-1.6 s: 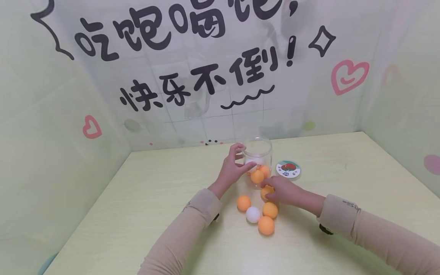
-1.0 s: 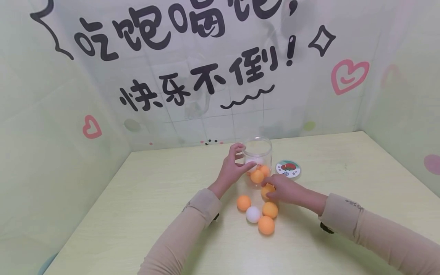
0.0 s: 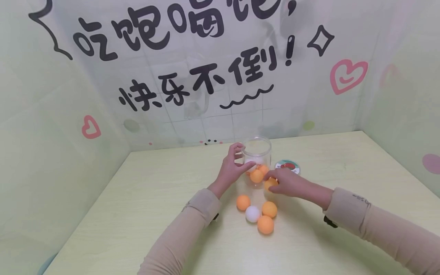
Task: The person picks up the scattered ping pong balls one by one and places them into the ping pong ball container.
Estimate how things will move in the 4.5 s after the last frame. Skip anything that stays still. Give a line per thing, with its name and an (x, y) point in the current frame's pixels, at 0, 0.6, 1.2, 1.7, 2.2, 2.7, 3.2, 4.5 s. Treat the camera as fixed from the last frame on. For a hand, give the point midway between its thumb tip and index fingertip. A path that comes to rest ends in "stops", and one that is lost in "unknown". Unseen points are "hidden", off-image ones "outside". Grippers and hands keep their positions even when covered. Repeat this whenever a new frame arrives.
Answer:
orange ping pong ball: (271, 186) (273, 177) (277, 164) (276, 155) (271, 143) (266, 136) (261, 152) (262, 166)
right hand: (261, 185) (264, 178) (268, 165) (266, 156) (261, 145) (257, 137) (251, 136) (262, 176)

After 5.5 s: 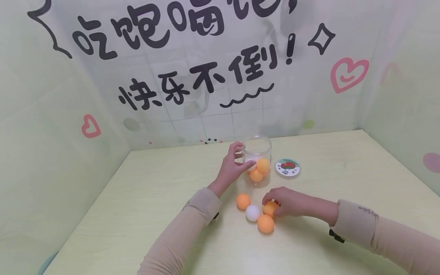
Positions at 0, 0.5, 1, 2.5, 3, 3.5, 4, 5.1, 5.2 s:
orange ping pong ball: (270, 209) (271, 208) (272, 206) (270, 169) (268, 152) (262, 140) (254, 151) stops
right hand: (263, 210) (262, 209) (263, 206) (262, 170) (259, 153) (253, 142) (256, 140) (259, 179) (258, 188)

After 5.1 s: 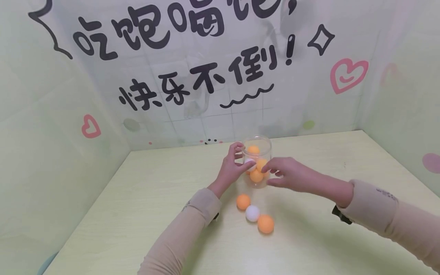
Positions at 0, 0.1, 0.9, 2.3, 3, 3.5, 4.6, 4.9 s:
orange ping pong ball: (265, 224) (265, 224) (265, 224) (272, 222) (274, 210) (274, 200) (266, 163) (264, 153)
right hand: (259, 179) (258, 188) (257, 224) (264, 222) (265, 211) (265, 202) (258, 165) (255, 155)

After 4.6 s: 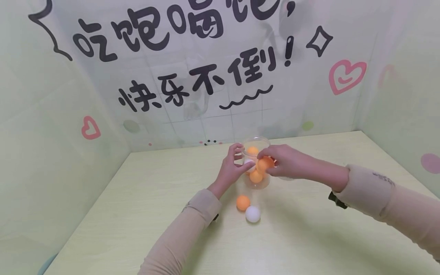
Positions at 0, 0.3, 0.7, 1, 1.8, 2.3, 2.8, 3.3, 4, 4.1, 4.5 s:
orange ping pong ball: (265, 164) (263, 154) (261, 144) (261, 140) (255, 162) stops
white ping pong ball: (252, 214) (252, 214) (252, 214) (252, 214) (252, 214) (252, 214) (252, 214) (252, 215) (259, 217) (260, 217) (262, 213)
right hand: (257, 166) (254, 155) (252, 145) (252, 140) (254, 148) (253, 171) (248, 203) (247, 215) (252, 218) (253, 218) (255, 214)

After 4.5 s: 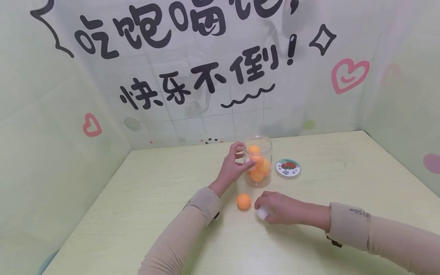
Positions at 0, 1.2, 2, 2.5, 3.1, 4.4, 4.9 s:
white ping pong ball: (263, 212) (267, 196) (267, 179) (264, 163) (263, 145) (265, 148) (265, 148)
right hand: (256, 214) (258, 197) (259, 180) (256, 165) (254, 146) (255, 142) (259, 143)

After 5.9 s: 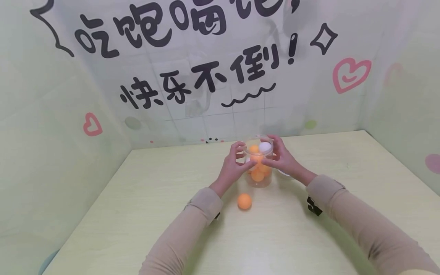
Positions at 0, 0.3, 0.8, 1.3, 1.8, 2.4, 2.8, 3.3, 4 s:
orange ping pong ball: (244, 202) (244, 202) (244, 202) (244, 202) (245, 201) (241, 203) (239, 200) (239, 188) (236, 153)
left hand: (245, 153) (244, 152) (244, 149) (238, 169) (243, 201) (238, 204) (236, 199) (238, 187) (236, 152)

